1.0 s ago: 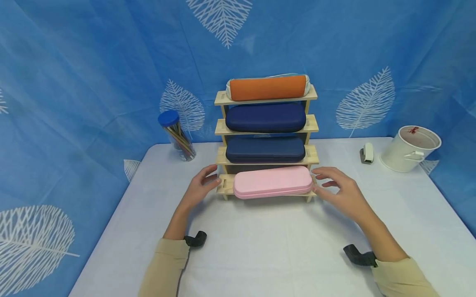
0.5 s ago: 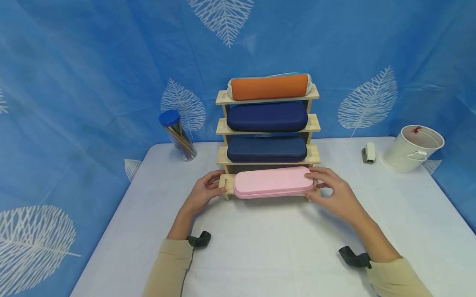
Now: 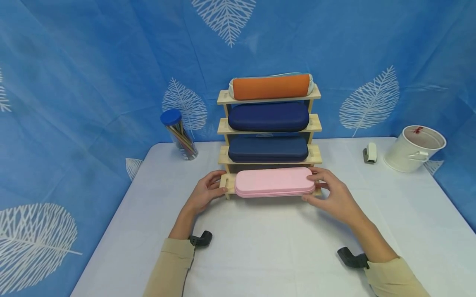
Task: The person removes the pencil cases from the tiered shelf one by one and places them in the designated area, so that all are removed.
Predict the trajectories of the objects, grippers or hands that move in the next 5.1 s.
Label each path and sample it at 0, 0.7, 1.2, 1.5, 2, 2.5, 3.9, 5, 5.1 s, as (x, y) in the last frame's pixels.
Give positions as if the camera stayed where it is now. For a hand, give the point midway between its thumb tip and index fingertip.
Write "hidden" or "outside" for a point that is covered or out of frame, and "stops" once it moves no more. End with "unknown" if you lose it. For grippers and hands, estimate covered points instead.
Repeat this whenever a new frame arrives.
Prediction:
pink pencil case: (275, 182) (276, 182) (278, 182) (278, 182) (285, 182) (291, 181) (323, 181) (355, 181) (358, 181)
right hand: (307, 189) (308, 191) (312, 191) (311, 191) (320, 190) (326, 188) (360, 185) (395, 186) (397, 186)

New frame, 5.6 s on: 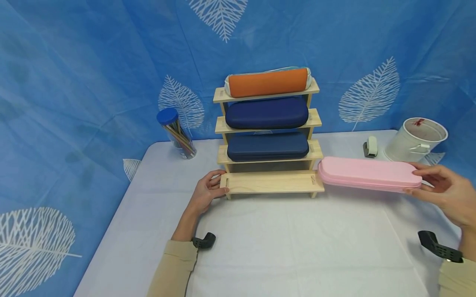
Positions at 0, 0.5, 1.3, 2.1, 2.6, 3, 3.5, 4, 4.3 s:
right hand: (412, 181) (413, 181) (406, 184) (419, 172) (395, 155) (374, 151) (346, 147) (326, 146) (314, 145)

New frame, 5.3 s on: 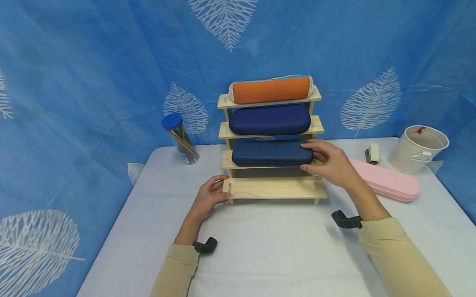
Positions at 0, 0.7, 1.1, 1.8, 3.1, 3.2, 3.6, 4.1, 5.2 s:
slate blue flat pencil case: (272, 153) (280, 155) (290, 157) (309, 161) (349, 169) (352, 170) (365, 175) (377, 182) (377, 199)
right hand: (304, 156) (313, 160) (324, 161) (346, 168) (391, 179) (395, 180) (409, 184) (422, 193) (420, 210)

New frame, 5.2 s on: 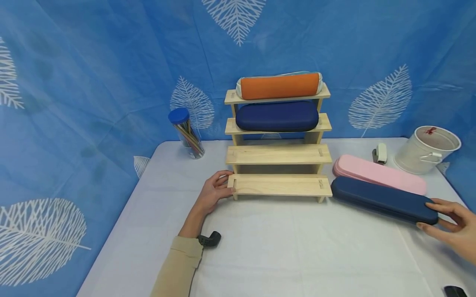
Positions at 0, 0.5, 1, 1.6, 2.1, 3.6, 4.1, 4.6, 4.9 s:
right hand: (428, 211) (415, 215) (411, 213) (398, 195) (384, 189) (352, 163) (339, 159) (332, 153) (328, 156)

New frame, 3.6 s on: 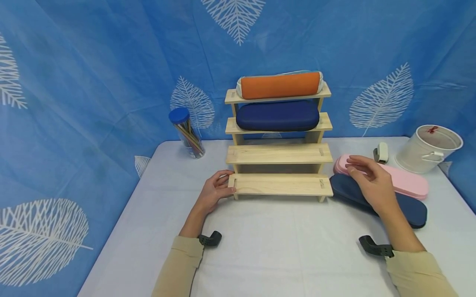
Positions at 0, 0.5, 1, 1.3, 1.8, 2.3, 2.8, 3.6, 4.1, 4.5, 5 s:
left hand: (235, 181) (235, 181) (235, 182) (236, 182) (236, 181) (234, 177) (226, 165) (234, 137) (242, 122) (249, 120) (251, 120)
right hand: (353, 163) (340, 158) (332, 153) (329, 155) stops

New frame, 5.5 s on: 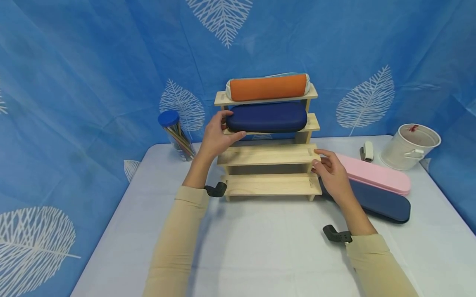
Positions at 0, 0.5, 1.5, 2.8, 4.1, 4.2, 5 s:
navy rounded pencil case: (266, 117) (267, 117) (268, 118) (255, 124) (241, 132) (240, 132) (221, 134)
left hand: (240, 121) (239, 122) (243, 122) (232, 127) (216, 136) (214, 137) (194, 141)

